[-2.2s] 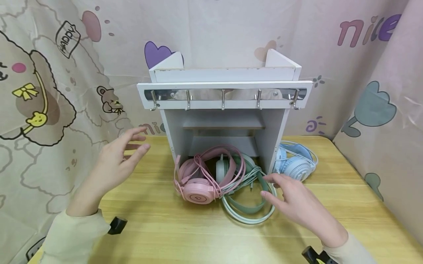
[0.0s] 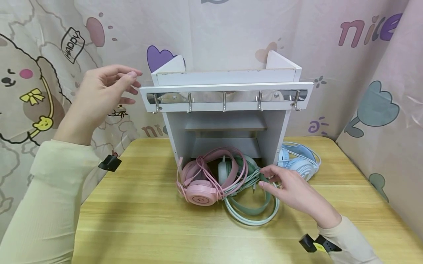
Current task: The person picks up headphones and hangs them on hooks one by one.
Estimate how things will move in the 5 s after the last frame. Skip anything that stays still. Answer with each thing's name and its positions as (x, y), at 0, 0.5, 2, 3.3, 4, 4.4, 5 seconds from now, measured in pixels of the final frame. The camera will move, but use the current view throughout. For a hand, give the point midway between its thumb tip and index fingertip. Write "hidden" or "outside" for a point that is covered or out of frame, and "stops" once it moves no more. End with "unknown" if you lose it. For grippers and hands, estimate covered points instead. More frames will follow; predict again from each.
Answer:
left hand: (132, 74) (142, 70) (152, 71) stops
right hand: (257, 180) (257, 179) (256, 179) (255, 181) (255, 181) (254, 174) (250, 171)

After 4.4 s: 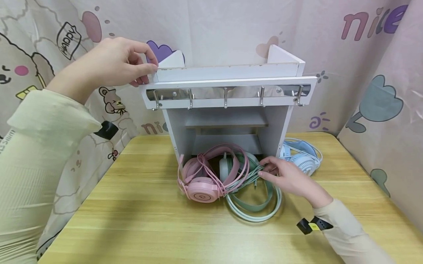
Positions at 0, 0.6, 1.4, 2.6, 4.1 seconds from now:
pink headphones: (211, 174) (211, 174) (211, 174) (207, 174) (205, 181)
right hand: (256, 171) (251, 168) (244, 168) (233, 161) (225, 163)

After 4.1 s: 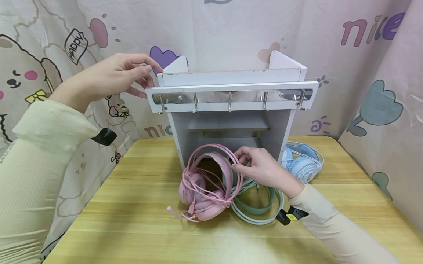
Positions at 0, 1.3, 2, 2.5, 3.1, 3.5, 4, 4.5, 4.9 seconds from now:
pink headphones: (210, 183) (208, 190) (207, 191) (206, 191) (205, 184) (201, 181) (192, 176) (188, 169) (182, 164)
right hand: (229, 165) (219, 164) (216, 166) (215, 166) (213, 160) (209, 155) (201, 150) (197, 141) (192, 134)

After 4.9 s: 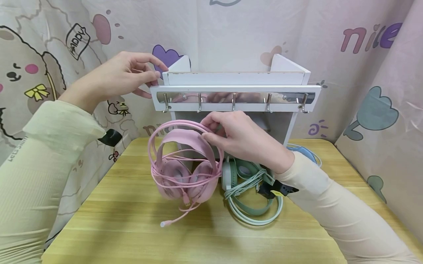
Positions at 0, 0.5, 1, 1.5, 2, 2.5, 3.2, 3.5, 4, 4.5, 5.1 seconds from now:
pink headphones: (186, 163) (183, 153) (183, 147) stops
right hand: (197, 134) (193, 124) (191, 117) (195, 113) (195, 115) (196, 116) (197, 119) (197, 121) (204, 125) (216, 126) (236, 127)

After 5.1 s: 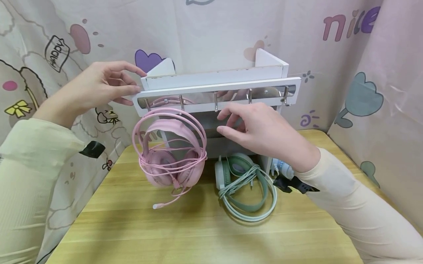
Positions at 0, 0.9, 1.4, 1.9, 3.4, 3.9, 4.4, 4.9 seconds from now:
right hand: (216, 127) (249, 141) (265, 155) (271, 173) (269, 192) (269, 192) (270, 191) (270, 188)

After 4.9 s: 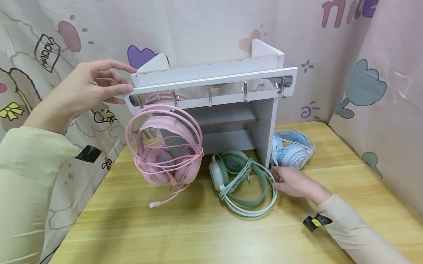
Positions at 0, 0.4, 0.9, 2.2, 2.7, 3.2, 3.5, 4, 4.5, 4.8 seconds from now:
green headphones: (243, 180) (241, 182) (241, 182) (239, 182) (237, 183) (241, 186) (246, 187) (248, 189) (249, 190) (251, 193)
right hand: (269, 183) (268, 182) (268, 184) (271, 189) (269, 184) (272, 172) (273, 166) (274, 164) (272, 164) (270, 162)

